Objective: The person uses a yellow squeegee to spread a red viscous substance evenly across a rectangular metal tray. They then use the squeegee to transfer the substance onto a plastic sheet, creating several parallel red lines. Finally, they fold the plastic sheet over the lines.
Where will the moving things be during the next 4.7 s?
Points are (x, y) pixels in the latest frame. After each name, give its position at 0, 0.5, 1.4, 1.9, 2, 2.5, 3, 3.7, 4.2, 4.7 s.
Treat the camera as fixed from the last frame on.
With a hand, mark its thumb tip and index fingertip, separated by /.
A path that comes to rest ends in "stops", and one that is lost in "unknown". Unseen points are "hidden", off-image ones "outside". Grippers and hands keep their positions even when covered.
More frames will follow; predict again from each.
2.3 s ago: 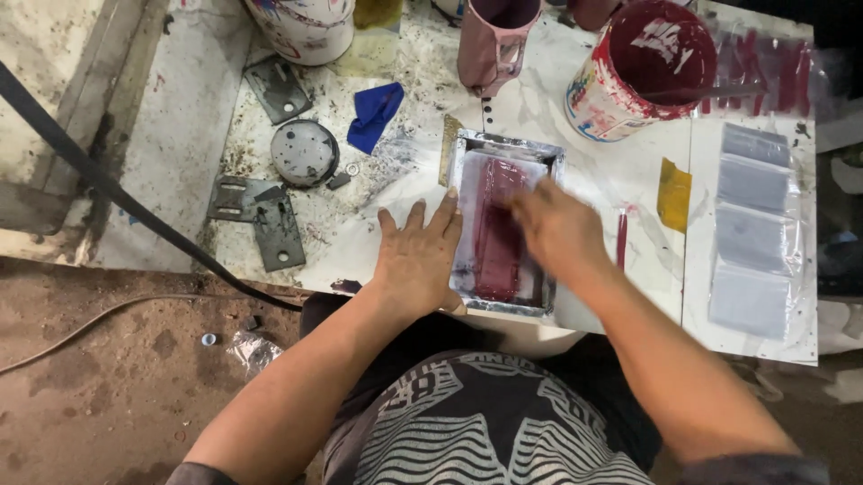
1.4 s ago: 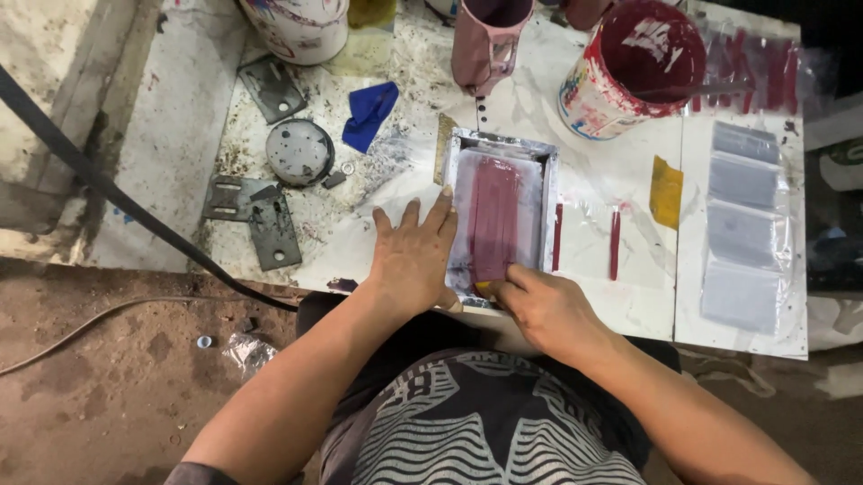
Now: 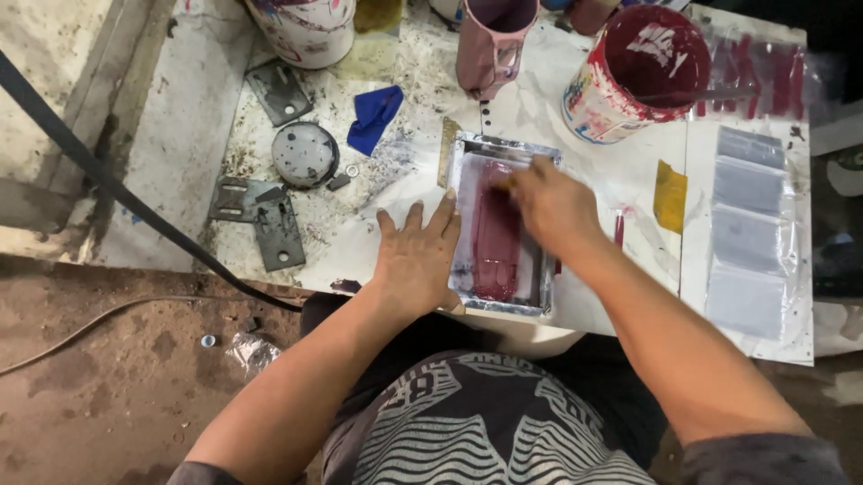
yellow squeegee: (500, 193) (489, 237) (498, 184) (486, 294) (489, 292) (498, 169) (489, 293) (496, 202) (491, 293) (500, 299)
right hand: (517, 191)/(521, 182) (507, 245)/(507, 245) (508, 194)/(511, 188) (506, 307)/(506, 310) (509, 300)/(510, 290) (502, 184)/(507, 172) (508, 309)/(507, 310) (502, 209)/(503, 204) (502, 320)/(500, 322) (524, 325)/(528, 294)

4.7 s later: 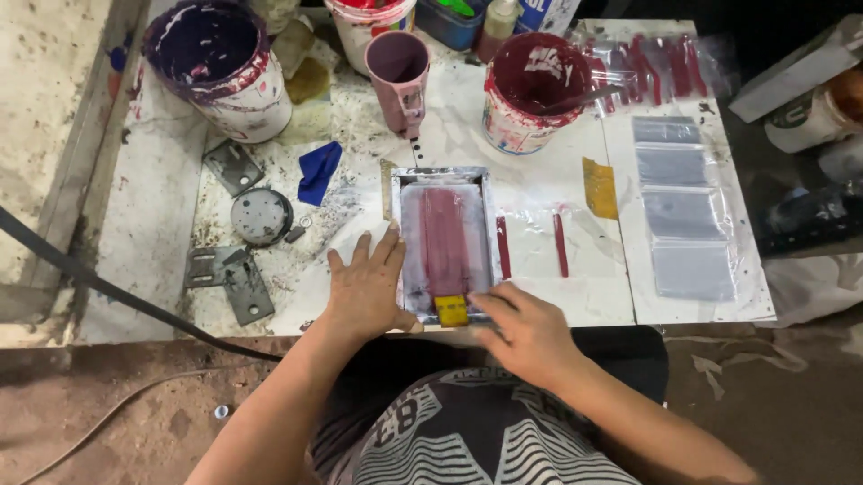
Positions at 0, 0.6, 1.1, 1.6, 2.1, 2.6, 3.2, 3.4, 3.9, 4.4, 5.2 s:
yellow squeegee: (452, 310) (452, 310) (452, 310) (333, 286) (276, 294) (284, 286) stops
rectangular metal screen frame: (444, 244) (443, 247) (439, 245) (320, 209) (277, 218) (287, 213) stops
left hand: (418, 327)/(401, 246) (411, 254)/(386, 252) (397, 252)/(385, 256) (276, 244)/(262, 247) (210, 233)/(206, 240) (221, 221)/(219, 221) (241, 217)/(225, 223) (244, 215)/(214, 203) (371, 259)/(388, 236) (406, 284)/(419, 260) (393, 314)/(409, 278)
right hand: (472, 330)/(471, 300) (596, 269)/(597, 252) (598, 270)/(596, 254) (593, 266)/(595, 255) (602, 268)/(600, 254) (601, 269)/(599, 252) (602, 269)/(602, 251) (598, 267)/(601, 254) (606, 266)/(609, 248) (608, 269)/(605, 254) (595, 284)/(590, 266)

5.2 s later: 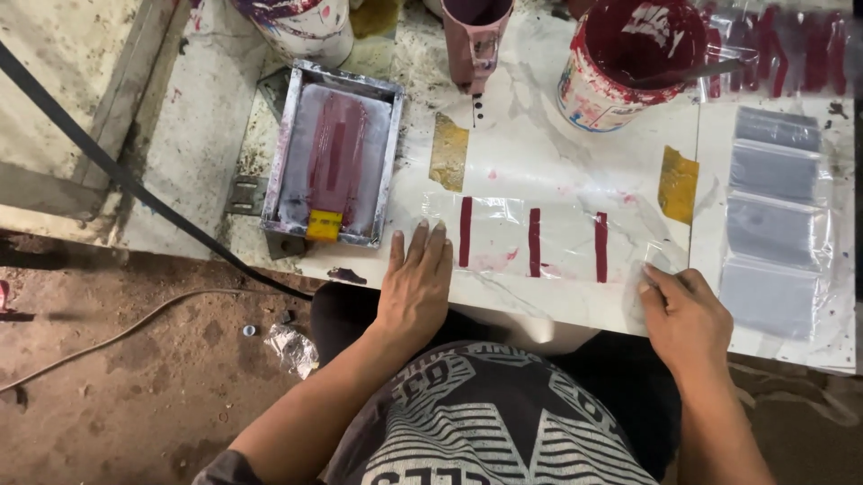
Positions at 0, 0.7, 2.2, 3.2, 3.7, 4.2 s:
clear plastic sheet with red lines: (535, 242) (525, 247) (530, 238) (540, 213) (544, 217) (578, 225)
left hand: (425, 276)/(448, 243) (421, 259)/(426, 267) (426, 235)/(425, 243) (434, 180)/(441, 189) (429, 187)/(434, 195) (481, 204)/(482, 198)
right hand: (649, 288)/(648, 268) (647, 287)/(645, 265) (660, 265)/(667, 242) (650, 257)/(660, 237) (661, 247)/(664, 248) (699, 251)/(712, 248)

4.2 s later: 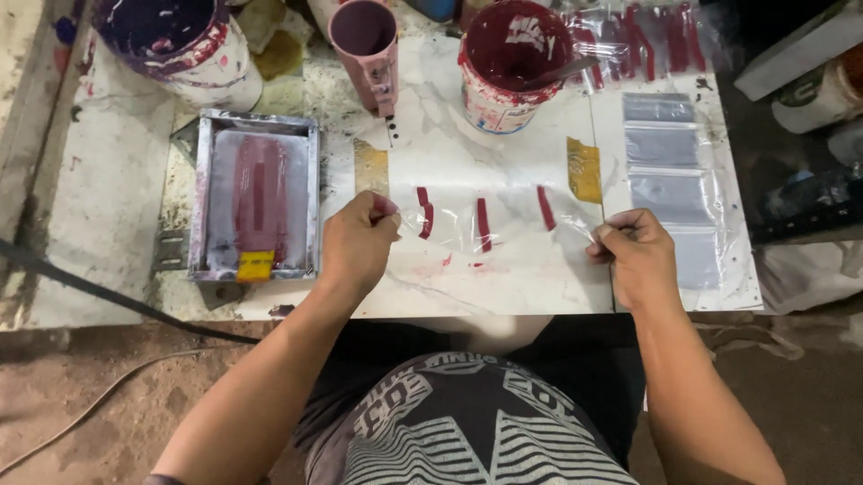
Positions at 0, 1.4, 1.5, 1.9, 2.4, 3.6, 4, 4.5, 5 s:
clear plastic sheet with red lines: (484, 225) (690, 138) (700, 104) (690, 17) (668, 3) (647, 35) stops
left hand: (394, 220)/(395, 214) (599, 138)/(605, 130) (622, 108)/(624, 95) (632, 77)/(614, 49) (625, 50)/(597, 26) (564, 166)/(573, 150) (400, 216)/(408, 210) (194, 234)/(181, 224) (194, 220)/(175, 220)
right hand: (603, 229)/(613, 224) (824, 122)/(830, 106) (836, 88)/(849, 66) outside (750, 11)/outside (672, 160)/(674, 139) (602, 245)/(604, 226) (584, 265)/(581, 251) (558, 271)/(553, 260)

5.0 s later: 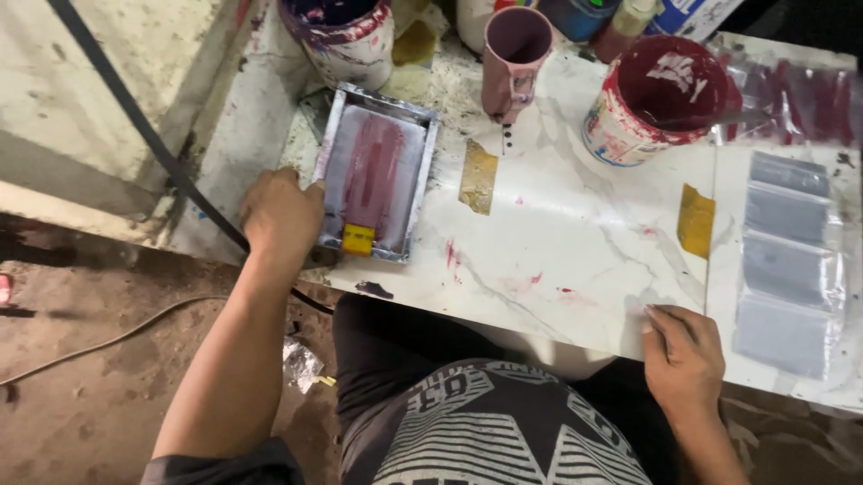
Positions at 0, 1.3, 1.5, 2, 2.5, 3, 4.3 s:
left hand: (315, 187)/(295, 181) (370, 194)/(346, 175) (453, 250)/(443, 226) (600, 271)/(600, 249) (739, 265)/(752, 240) (787, 209)/(804, 182) (794, 269)/(821, 246)
right hand: (653, 320)/(651, 308) (700, 319)/(711, 304) (763, 330)/(786, 315) (775, 343)/(801, 332) (797, 348)/(842, 344) (810, 351)/(821, 345) (847, 347)/(859, 342)

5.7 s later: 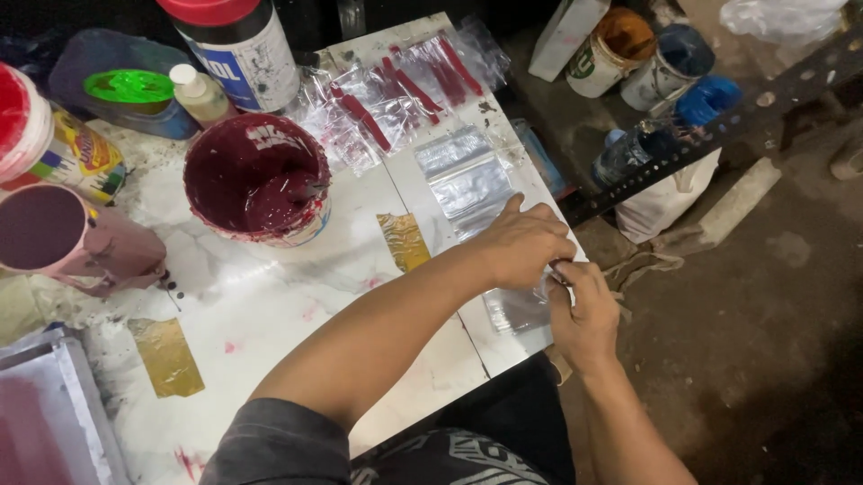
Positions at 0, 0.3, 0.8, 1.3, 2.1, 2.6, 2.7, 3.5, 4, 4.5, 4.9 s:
blank clear plastic sheet: (488, 226) (488, 225) (538, 246) (521, 245) (398, 341) (317, 403) (318, 400) (332, 370) (341, 359) (302, 399) (317, 381)
left hand: (535, 264)/(558, 272) (536, 262)/(567, 264) (495, 225)/(512, 231) (422, 202)/(416, 204) (252, 352)/(250, 343) (159, 473)/(160, 454) (165, 464)/(163, 447) (208, 405)/(175, 426) outside/(123, 426) (101, 458)/outside (261, 451)/(224, 421)
right hand: (558, 278)/(556, 268) (555, 279)/(556, 267) (587, 280)/(603, 264) (632, 296)/(643, 280) (538, 291)/(541, 279) (437, 326)/(429, 311) (435, 322)/(426, 307) (427, 300)/(423, 276) (435, 297)/(433, 280) (434, 326)/(432, 307) (401, 396)/(404, 361)

